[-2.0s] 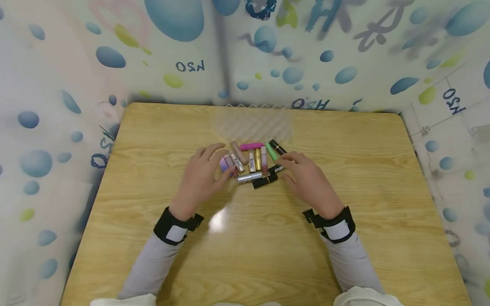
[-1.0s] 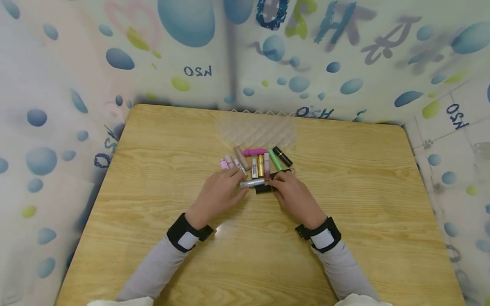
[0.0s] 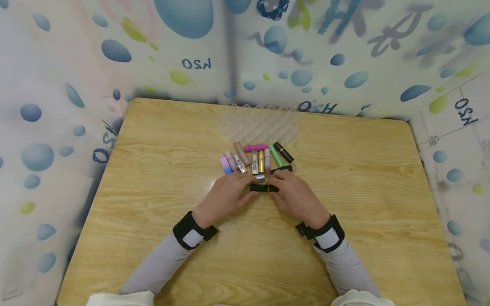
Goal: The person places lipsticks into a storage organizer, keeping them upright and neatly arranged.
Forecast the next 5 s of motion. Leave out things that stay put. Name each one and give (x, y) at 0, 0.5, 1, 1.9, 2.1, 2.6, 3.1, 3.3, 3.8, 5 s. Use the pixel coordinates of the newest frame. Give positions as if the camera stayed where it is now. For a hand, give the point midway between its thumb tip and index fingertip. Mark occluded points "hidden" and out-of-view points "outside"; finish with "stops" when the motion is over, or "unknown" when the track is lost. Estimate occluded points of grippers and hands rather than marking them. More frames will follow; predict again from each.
black lipstick with gold band: (264, 188) (264, 186) (266, 184) (266, 184) (266, 185) (266, 184) (267, 182) (269, 180) (273, 176) (284, 137)
left hand: (253, 189) (253, 188) (253, 187) (257, 188) (258, 189) (260, 189) (257, 183) (249, 171) (228, 133) (228, 133)
right hand: (263, 189) (264, 187) (265, 184) (262, 184) (261, 184) (264, 186) (265, 185) (267, 182) (272, 177) (281, 133)

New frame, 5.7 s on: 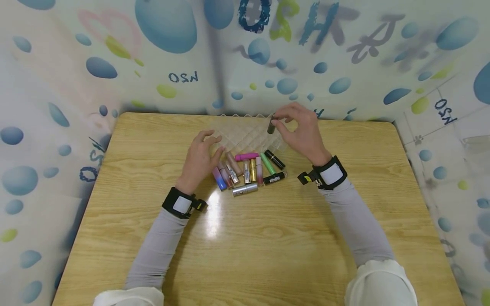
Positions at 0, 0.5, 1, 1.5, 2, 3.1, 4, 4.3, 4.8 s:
black lipstick with gold band: (273, 125) (272, 118) (273, 114) (273, 116) (272, 118) stops
left hand: (218, 143) (218, 143) (218, 143) (217, 143) (217, 143) (218, 143) (218, 144) (218, 144) (231, 152)
right hand: (269, 120) (270, 112) (271, 107) (269, 108) (269, 112) (267, 118) (270, 124) (272, 139) (272, 163)

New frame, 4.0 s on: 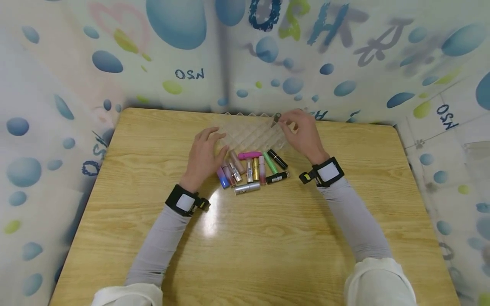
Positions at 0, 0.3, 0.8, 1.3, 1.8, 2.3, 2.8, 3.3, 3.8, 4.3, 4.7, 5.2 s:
silver lipstick: (247, 188) (247, 188) (247, 188) (247, 188) (247, 187) (250, 189) (255, 184) (257, 181) (258, 179) (259, 173) stops
left hand: (222, 141) (223, 141) (235, 149) (238, 163) (236, 166) (240, 169) (246, 178) (249, 183) (251, 182) (252, 179) stops
right hand: (275, 123) (277, 137) (277, 162) (253, 183) (251, 189) (252, 190) (256, 187) (260, 184) (260, 179) (263, 172) (261, 173) (258, 175)

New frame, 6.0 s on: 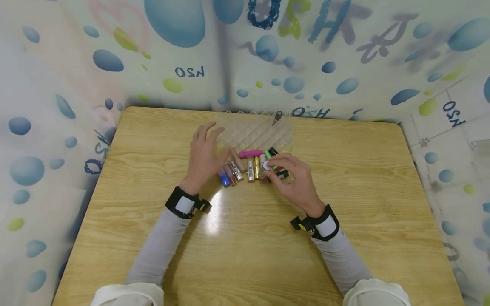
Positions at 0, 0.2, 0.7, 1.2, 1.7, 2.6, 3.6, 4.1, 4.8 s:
silver lipstick: (265, 169) (266, 169) (271, 160) (278, 148) (278, 134) (284, 119) (282, 121) stops
right hand: (262, 170) (262, 170) (269, 160) (277, 147) (277, 131) (283, 114) (282, 117) (281, 119) (280, 122)

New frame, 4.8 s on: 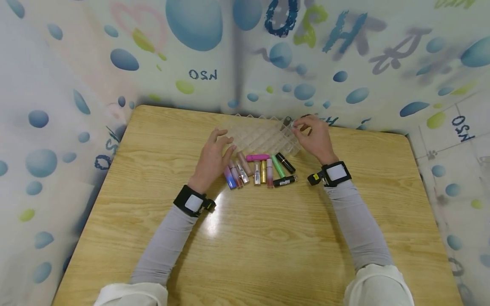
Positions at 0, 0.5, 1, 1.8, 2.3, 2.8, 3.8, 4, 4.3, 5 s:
black lipstick with white label: (284, 181) (284, 181) (284, 181) (284, 181) (284, 181) (285, 180) (279, 173) (278, 173) (277, 173) (272, 173)
left hand: (229, 143) (230, 143) (230, 143) (238, 150) (254, 163) (260, 169) (267, 174) stops
right hand: (289, 128) (289, 127) (290, 126) (285, 157) (286, 173) (287, 181) (282, 175) (280, 175) (276, 174) (268, 171)

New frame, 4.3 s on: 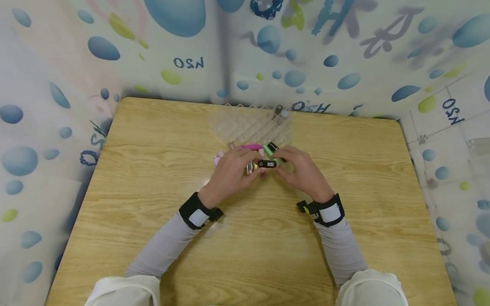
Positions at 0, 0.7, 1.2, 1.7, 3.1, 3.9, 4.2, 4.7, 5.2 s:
black lipstick with white label: (268, 163) (263, 164) (268, 159) (268, 160) (277, 153) (282, 137) (283, 129) (287, 123) (288, 121)
left hand: (260, 165) (260, 166) (255, 157) (228, 139) (221, 135) stops
right hand: (268, 165) (258, 162) (262, 161) (262, 160) (276, 150) (281, 133) (283, 126) (287, 120) (287, 118)

